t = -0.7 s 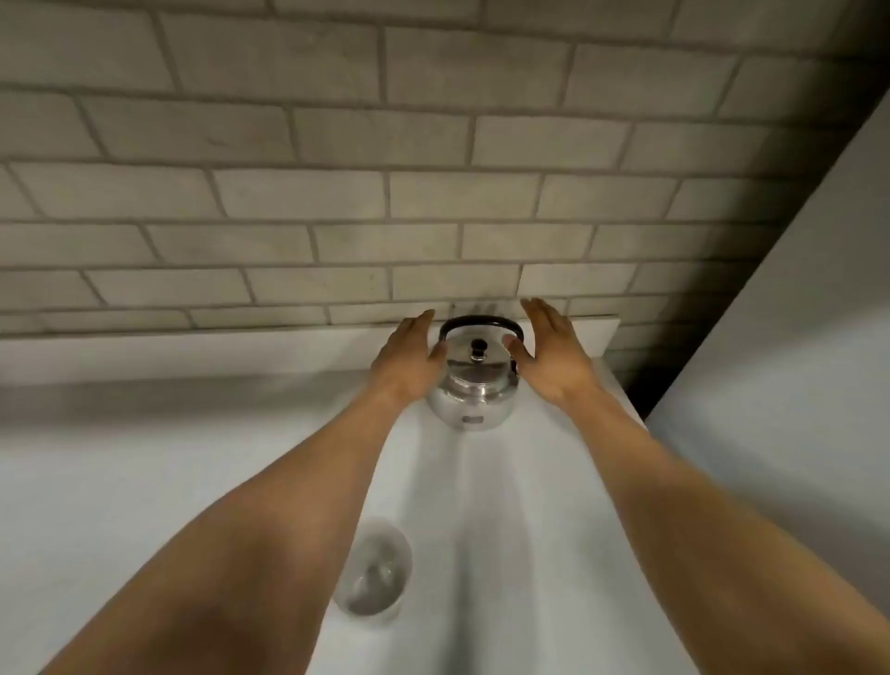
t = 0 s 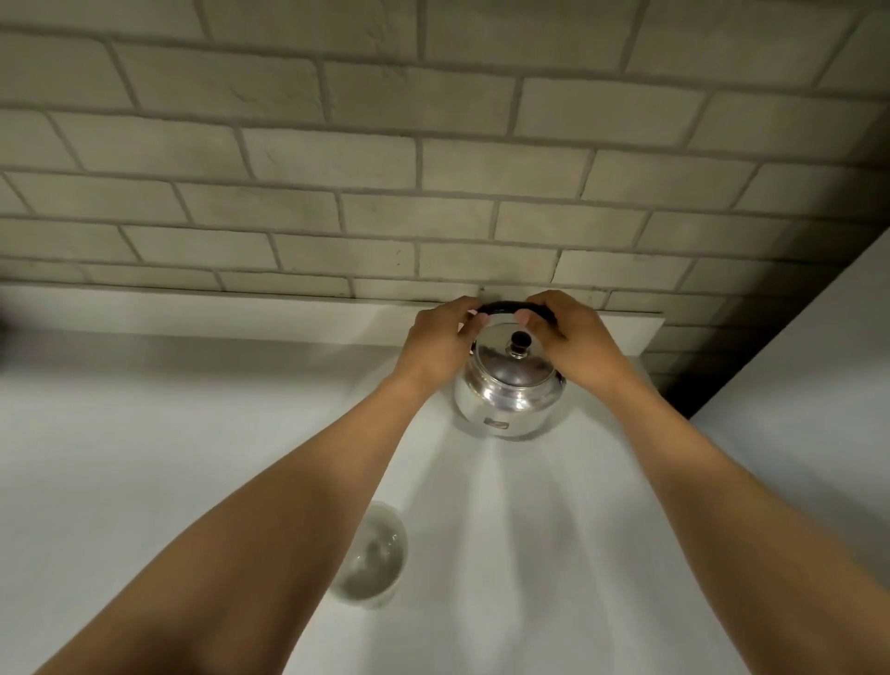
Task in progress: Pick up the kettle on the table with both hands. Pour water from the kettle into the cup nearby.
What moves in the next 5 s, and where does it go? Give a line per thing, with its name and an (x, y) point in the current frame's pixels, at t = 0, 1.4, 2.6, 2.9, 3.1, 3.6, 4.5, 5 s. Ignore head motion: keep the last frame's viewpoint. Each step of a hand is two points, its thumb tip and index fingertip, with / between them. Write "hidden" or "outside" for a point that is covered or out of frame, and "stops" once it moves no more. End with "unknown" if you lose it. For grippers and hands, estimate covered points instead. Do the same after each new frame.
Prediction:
silver kettle with black handle: (512, 380) (530, 598) (549, 610) (556, 608) (560, 605) (567, 596) (569, 586) (550, 596)
left hand: (483, 313)/(485, 303) (518, 617)/(494, 536) (525, 614)/(496, 532) (528, 607)/(493, 523) (528, 605)/(493, 520) (533, 600)/(493, 513) (531, 592)/(490, 508) (531, 599)/(498, 518)
right hand: (521, 312)/(521, 316) (435, 503)/(469, 488) (358, 545)/(422, 488) (351, 544)/(412, 483) (349, 543)/(410, 482) (359, 528)/(412, 475) (359, 510)/(407, 463) (389, 517)/(437, 462)

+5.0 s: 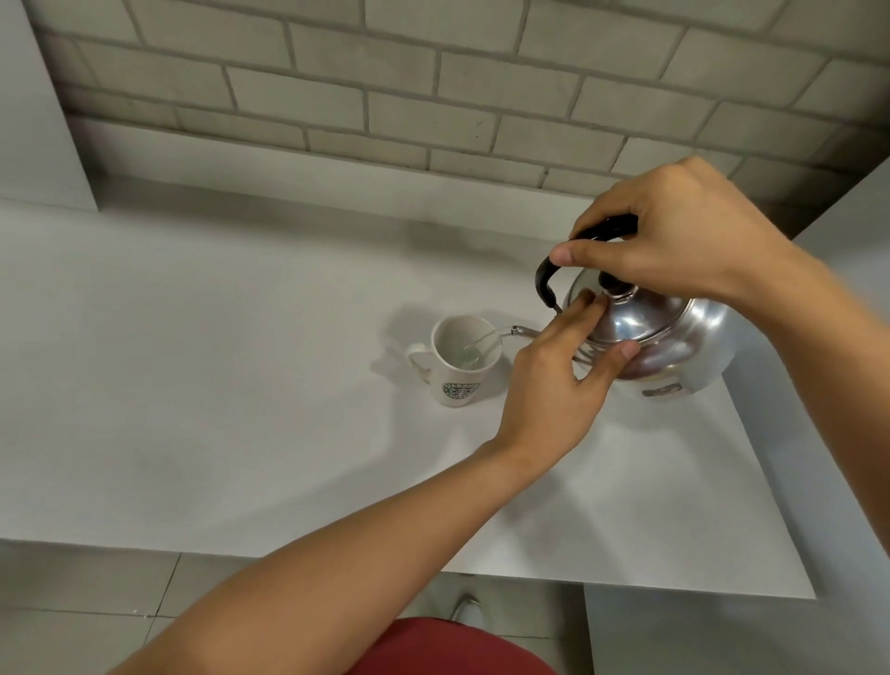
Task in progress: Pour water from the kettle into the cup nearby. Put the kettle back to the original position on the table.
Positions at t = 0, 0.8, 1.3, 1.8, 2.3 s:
silver kettle with black handle: (645, 326) (631, 357) (618, 290) (568, 242) (552, 243)
left hand: (626, 336)/(600, 292) (608, 290)/(591, 245) (600, 212)/(606, 204) (551, 184)/(554, 174) (535, 194)/(535, 181)
right hand: (554, 246)/(568, 237) (649, 256)/(643, 259) (704, 226)/(688, 205) (626, 199)/(617, 182) (604, 204)/(592, 193)

